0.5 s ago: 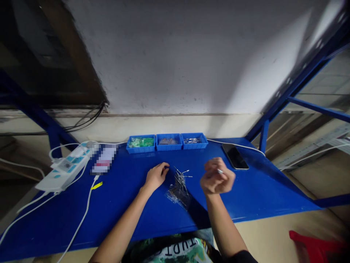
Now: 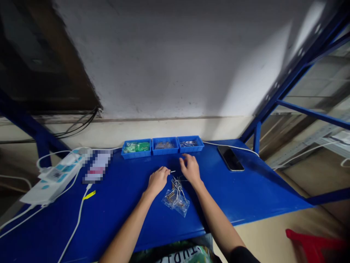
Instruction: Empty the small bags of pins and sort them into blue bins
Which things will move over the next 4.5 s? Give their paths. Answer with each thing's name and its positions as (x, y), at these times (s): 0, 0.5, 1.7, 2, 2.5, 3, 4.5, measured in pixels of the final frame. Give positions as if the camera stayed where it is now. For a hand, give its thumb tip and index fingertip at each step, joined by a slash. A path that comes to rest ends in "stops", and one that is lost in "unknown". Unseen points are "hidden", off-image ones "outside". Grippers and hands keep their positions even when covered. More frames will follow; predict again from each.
small clear bag of pins: hidden hidden hidden hidden hidden (159, 168) (168, 166)
thin silver pin: (172, 172) (166, 169) (207, 145) hidden hidden hidden hidden
left hand: (169, 171)/(170, 174) (163, 165)/(163, 176) (172, 186)/(174, 179) (170, 180)/(172, 172) (169, 181)/(172, 171) (158, 164)/(158, 160) (164, 171)/(169, 174)
right hand: (182, 160)/(183, 157) (170, 169)/(168, 169) (207, 154)/(208, 151) (180, 162)/(180, 160) (172, 168)/(171, 167) (169, 169)/(168, 166) (171, 164)/(169, 168)

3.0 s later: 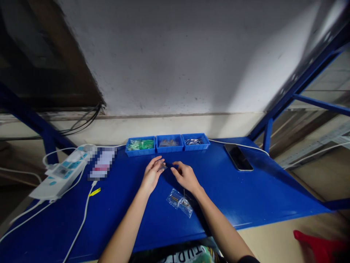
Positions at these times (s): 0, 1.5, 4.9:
small clear bag of pins: (162, 166) (172, 164) (181, 178)
left hand: (162, 162)/(161, 157) (168, 170)/(173, 172) (156, 176)/(154, 174)
right hand: (173, 168)/(172, 164) (176, 163)/(173, 166) (186, 181)/(185, 175)

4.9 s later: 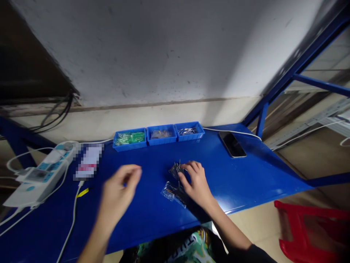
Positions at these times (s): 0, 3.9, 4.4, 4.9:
small clear bag of pins: (174, 171) (168, 155) (168, 154) (166, 158)
right hand: (180, 173)/(179, 167) (175, 156)/(173, 157) (175, 156)/(173, 157) (171, 159)/(171, 159)

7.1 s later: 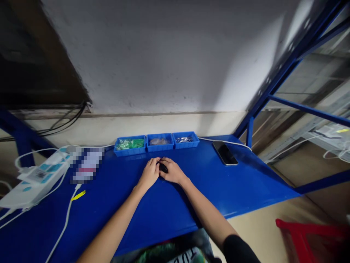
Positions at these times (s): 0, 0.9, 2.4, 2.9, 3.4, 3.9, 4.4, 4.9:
thin silver pin: hidden hidden hidden (167, 161) (166, 160) (164, 162) (163, 165) (185, 147)
left hand: (158, 162)/(161, 158) (159, 164)/(160, 166) (163, 167)/(165, 166) (162, 168)/(164, 163) (162, 166)/(162, 160) (161, 165)/(162, 167) stops
right hand: (160, 170)/(158, 160) (166, 166)/(164, 161) (187, 148)/(187, 148) (172, 161)/(171, 162) (171, 158)/(171, 161) (168, 161)/(166, 158) (166, 163)/(168, 168) (183, 149)/(181, 151)

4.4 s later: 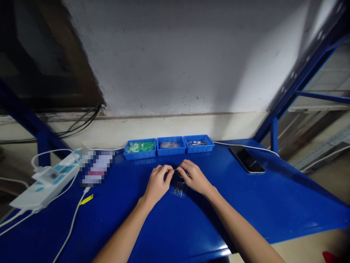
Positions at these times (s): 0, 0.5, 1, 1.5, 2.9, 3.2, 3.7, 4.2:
thin silver pin: (175, 170) (201, 150) hidden hidden hidden hidden hidden hidden
thin silver pin: hidden hidden hidden (173, 169) (172, 169) (194, 147) hidden hidden
left hand: (172, 171)/(173, 172) (172, 171)/(175, 173) (167, 169)/(170, 169) (171, 171)/(172, 165) (169, 170)/(170, 172) (171, 172)/(173, 168) (173, 180)/(174, 180) (172, 174)/(173, 176)
right hand: (179, 168)/(180, 175) (199, 151)/(196, 155) (187, 168)/(184, 165) (179, 169)/(179, 171) (175, 171)/(174, 172) (198, 149)/(193, 153) (183, 160)/(182, 170) (179, 174)/(176, 172)

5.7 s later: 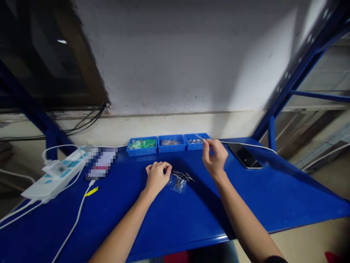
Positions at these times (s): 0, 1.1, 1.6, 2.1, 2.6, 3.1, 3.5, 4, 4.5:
thin silver pin: hidden (173, 167) (174, 165) (174, 163) (173, 161) (171, 164) (204, 134) hidden hidden
left hand: (169, 167)/(171, 169) (170, 162)/(171, 170) (170, 163)/(171, 169) (172, 164)/(173, 163) (171, 163)/(171, 160) (165, 161)/(167, 173) (177, 169)/(175, 179) (181, 184)/(182, 182) (176, 170)/(179, 169)
right hand: (203, 142)/(201, 142) (177, 167)/(177, 169) (175, 167)/(175, 165) (178, 163)/(177, 169) (180, 162)/(178, 167) (177, 166)/(175, 166) (205, 138)/(206, 139) (204, 154)/(207, 155) (184, 157)/(183, 162)

